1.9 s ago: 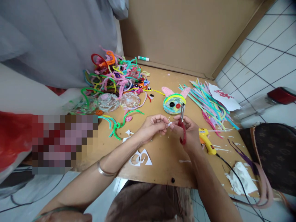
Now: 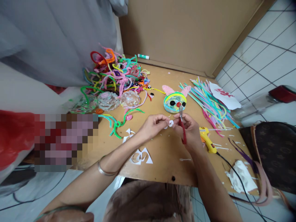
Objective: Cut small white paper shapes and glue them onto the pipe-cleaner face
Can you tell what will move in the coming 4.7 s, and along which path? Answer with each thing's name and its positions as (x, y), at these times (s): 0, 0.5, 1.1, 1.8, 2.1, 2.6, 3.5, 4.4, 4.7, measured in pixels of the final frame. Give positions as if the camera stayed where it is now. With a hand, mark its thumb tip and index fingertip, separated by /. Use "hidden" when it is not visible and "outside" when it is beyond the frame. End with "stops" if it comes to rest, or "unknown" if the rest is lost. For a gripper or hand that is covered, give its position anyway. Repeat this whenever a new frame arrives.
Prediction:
red-handled scissors: (182, 124) (184, 123) (181, 124) (174, 125) (172, 125) (160, 135) (162, 141) stops
small white paper ring: (171, 123) (172, 123) (166, 116) (156, 105) (158, 107) (159, 106) (173, 99) (172, 101) (171, 102)
left hand: (171, 122)/(170, 125) (172, 121)/(169, 126) (169, 116)/(166, 117) (157, 105)/(156, 105) (159, 106)/(158, 106) (159, 107)/(156, 108) (173, 99)/(170, 99) (171, 102)/(169, 100) (175, 103)/(171, 103)
right hand: (171, 126)/(175, 119) (172, 124)/(176, 118) (170, 127)/(173, 116) (170, 128)/(164, 120) (167, 130)/(161, 122) (164, 140)/(161, 139) (174, 102)/(176, 103) (175, 103)/(172, 101) (174, 104)/(173, 100)

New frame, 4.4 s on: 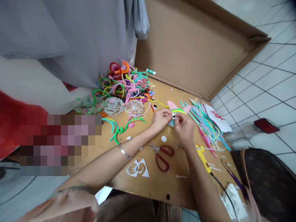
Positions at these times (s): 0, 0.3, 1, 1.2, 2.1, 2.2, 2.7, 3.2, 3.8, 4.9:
red-handled scissors: (160, 154) (160, 154) (156, 150) (158, 152) (168, 137) (169, 137) (171, 136) (171, 136) (163, 141) (164, 148)
small white paper ring: (174, 116) (174, 117) (160, 117) (159, 115) (162, 119) (162, 119) (163, 122) (161, 119) (161, 119) (176, 119)
left hand: (174, 117)/(171, 115) (178, 119)/(174, 118) (162, 117)/(159, 117) (161, 114)/(158, 115) (162, 118)/(161, 119) (163, 118)/(161, 119) (166, 122)/(164, 120) (161, 117)/(161, 117) (163, 120)/(159, 118) (177, 118)/(174, 119)
right hand: (177, 119)/(174, 116) (176, 120)/(176, 116) (161, 157)/(159, 152) (165, 157)/(160, 152) (167, 139)/(161, 137) (167, 138)/(162, 137) (169, 136)/(163, 136) (172, 137)/(164, 136) (166, 151)/(162, 140) (180, 118)/(178, 120)

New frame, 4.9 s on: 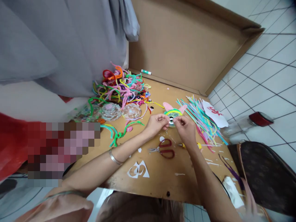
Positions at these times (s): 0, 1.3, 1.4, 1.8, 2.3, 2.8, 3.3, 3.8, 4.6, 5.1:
red-handled scissors: (162, 149) (162, 149) (162, 149) (162, 149) (162, 149) (162, 149) (162, 149) (158, 149) (174, 152) (164, 134)
small white paper ring: (172, 120) (170, 120) (171, 120) (170, 119) (170, 119) (170, 119) (171, 124) (154, 123) (157, 125) (154, 120)
left hand: (172, 120)/(170, 121) (169, 119)/(166, 125) (169, 120)/(167, 126) (169, 121)/(169, 123) (168, 122)/(167, 125) (168, 121)/(167, 123) (169, 126)/(168, 127) (158, 121)/(156, 123) (159, 123)/(156, 123) (155, 119)/(153, 117)
right hand: (175, 119)/(173, 122) (174, 119)/(171, 120) (173, 119)/(171, 120) (174, 120)/(169, 119) (174, 121)/(169, 120) (174, 122)/(170, 119) (174, 123)/(174, 128) (166, 148)/(161, 144) (169, 153)/(168, 147) (158, 136)/(158, 132)

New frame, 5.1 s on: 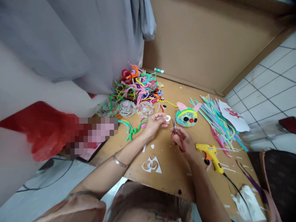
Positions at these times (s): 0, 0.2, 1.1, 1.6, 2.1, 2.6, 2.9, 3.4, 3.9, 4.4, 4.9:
red-handled scissors: (178, 133) (176, 136) (178, 136) (179, 136) (180, 137) (181, 137) (181, 136) (181, 138) (181, 138) (180, 138) (187, 132)
small white paper ring: (168, 118) (168, 118) (171, 122) (171, 122) (172, 122) (172, 122) (172, 121) (171, 121) (172, 122) (171, 121) (175, 127)
left hand: (170, 117)/(167, 116) (169, 117)/(166, 117) (171, 120)/(169, 120) (173, 120)/(170, 121) (176, 125)/(173, 125) (175, 123)/(173, 124) (175, 123)/(173, 124) (174, 122)/(172, 123) (175, 124)/(173, 124) (174, 123)/(172, 124) (174, 127)/(177, 125)
right hand: (172, 134)/(172, 130) (173, 138)/(170, 136) (176, 136)/(172, 136) (176, 137)/(172, 136) (177, 137)/(172, 136) (178, 137)/(173, 137) (178, 138)/(174, 137) (179, 140)/(175, 138) (180, 139)/(175, 138) (179, 140)/(174, 138) (179, 133)/(182, 126)

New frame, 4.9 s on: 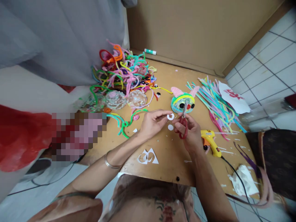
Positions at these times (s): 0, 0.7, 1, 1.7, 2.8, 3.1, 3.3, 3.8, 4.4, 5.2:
red-handled scissors: (184, 120) (177, 126) (173, 127) (174, 126) (176, 127) stops
small white paper ring: (171, 116) (166, 109) (163, 108) (165, 109) (166, 110) (167, 111) (168, 112) (167, 112) (167, 112) (165, 115)
left hand: (169, 117)/(173, 113) (169, 112)/(162, 105) (165, 110)/(162, 109) (167, 112)/(166, 110) (167, 111)/(166, 110) (168, 112)/(167, 111) (169, 113)/(168, 111) (168, 113)/(167, 112) (168, 114)/(167, 113) (167, 113)/(166, 115)
right hand: (175, 123)/(179, 115) (175, 130)/(169, 124) (172, 129)/(167, 128) (173, 128)/(168, 127) (172, 128)/(168, 128) (173, 129)/(169, 127) (174, 128)/(170, 128) (175, 129)/(170, 129) (174, 129)/(169, 130) (172, 134)/(171, 132)

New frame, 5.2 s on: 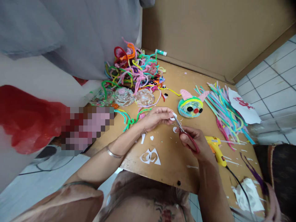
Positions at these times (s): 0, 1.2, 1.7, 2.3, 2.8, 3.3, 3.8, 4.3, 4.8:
right hand: (179, 137)/(177, 135) (183, 133)/(177, 131) (187, 132)/(177, 132) (185, 133)/(177, 134) (183, 133)/(176, 132) (185, 132)/(177, 132) stops

